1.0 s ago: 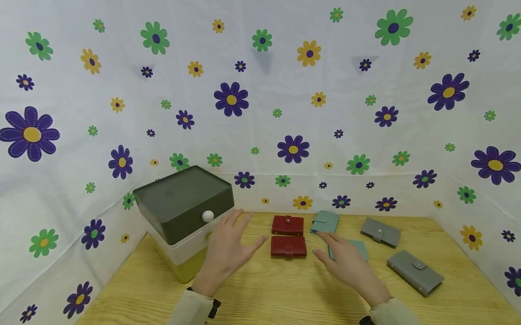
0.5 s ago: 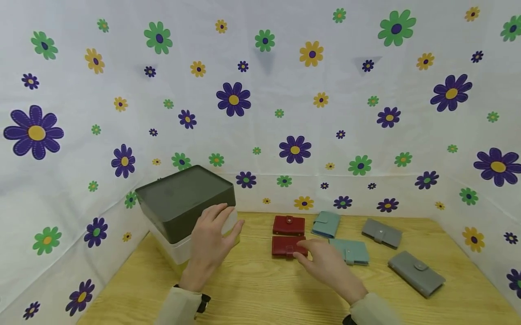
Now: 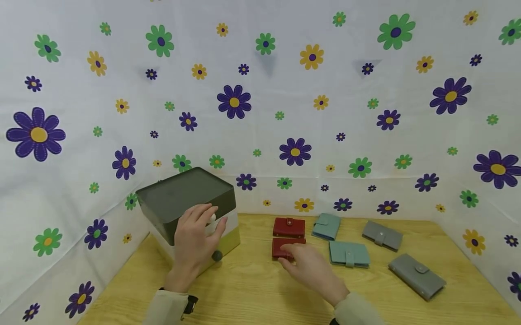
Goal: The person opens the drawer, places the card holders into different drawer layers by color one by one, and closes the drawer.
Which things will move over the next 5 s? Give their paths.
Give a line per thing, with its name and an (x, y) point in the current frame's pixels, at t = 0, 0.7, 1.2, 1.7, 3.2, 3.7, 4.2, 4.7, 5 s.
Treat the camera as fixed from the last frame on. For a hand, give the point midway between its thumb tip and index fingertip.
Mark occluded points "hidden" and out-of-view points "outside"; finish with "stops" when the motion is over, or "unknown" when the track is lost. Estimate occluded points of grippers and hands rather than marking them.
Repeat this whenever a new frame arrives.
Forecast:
dark green drawer with white knob: (213, 204) (213, 204) (213, 204) (213, 204) (207, 218) (210, 219) (212, 222) stops
left hand: (216, 210) (190, 208) (174, 211) (170, 214) stops
right hand: (270, 249) (251, 249) (236, 245) (220, 229) (207, 216) (212, 220) (217, 225) (221, 227) (224, 229)

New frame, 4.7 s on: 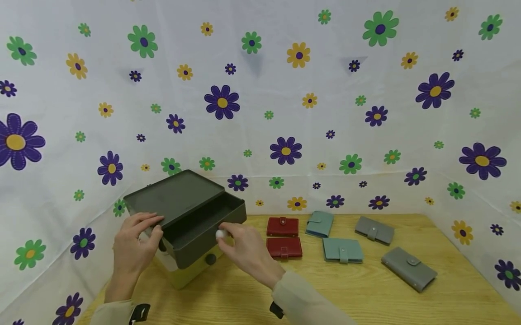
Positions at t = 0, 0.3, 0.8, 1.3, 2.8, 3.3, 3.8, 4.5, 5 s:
right hand: (213, 230) (216, 232) (220, 235) (224, 235) (279, 245) (282, 249) (280, 251) stops

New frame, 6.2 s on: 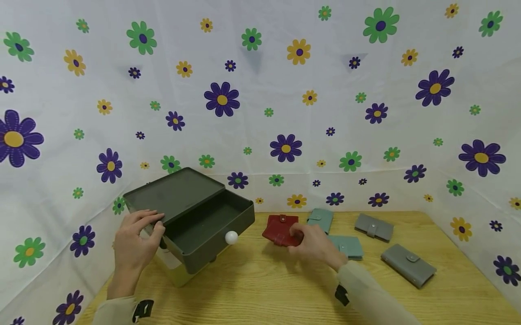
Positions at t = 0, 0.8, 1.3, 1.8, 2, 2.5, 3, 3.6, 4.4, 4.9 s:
red leather card holder: (281, 235) (279, 217) (275, 207) (270, 195) (265, 193) (249, 197) (235, 198) (215, 211) (193, 224) (189, 226)
right hand: (280, 237) (278, 222) (273, 212) (270, 200) (265, 201) (250, 202) (237, 203) (220, 210) (193, 220) (185, 223)

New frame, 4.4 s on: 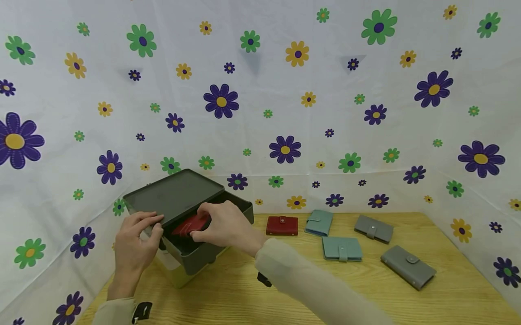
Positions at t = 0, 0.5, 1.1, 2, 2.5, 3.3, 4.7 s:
right hand: (192, 221) (184, 224) (205, 206) (231, 201) (245, 200) (272, 220) (277, 233)

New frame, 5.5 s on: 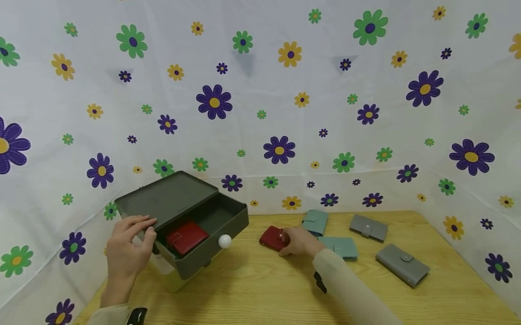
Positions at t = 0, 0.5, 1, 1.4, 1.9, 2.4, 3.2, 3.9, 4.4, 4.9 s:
red card holder with metal snap: (275, 238) (275, 240) (275, 238) (273, 229) (272, 218) (271, 207) (259, 194) (243, 195) (223, 204) (216, 207)
right hand: (272, 243) (272, 241) (271, 239) (269, 232) (267, 222) (267, 210) (256, 198) (240, 198) (223, 204) (217, 205)

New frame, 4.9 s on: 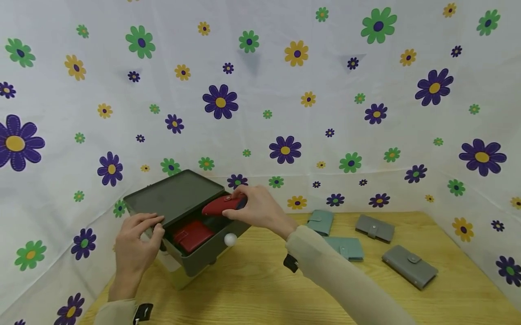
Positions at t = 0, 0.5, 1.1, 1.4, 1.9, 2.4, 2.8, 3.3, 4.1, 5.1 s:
dark green drawer with white knob: (211, 237) (211, 237) (211, 237) (211, 237) (211, 237) (211, 237) (211, 237) (212, 237) (211, 236) (202, 231)
right hand: (223, 204) (220, 207) (216, 208) (212, 208) (222, 203) (228, 208) (228, 219) (221, 234) (220, 236) (208, 226)

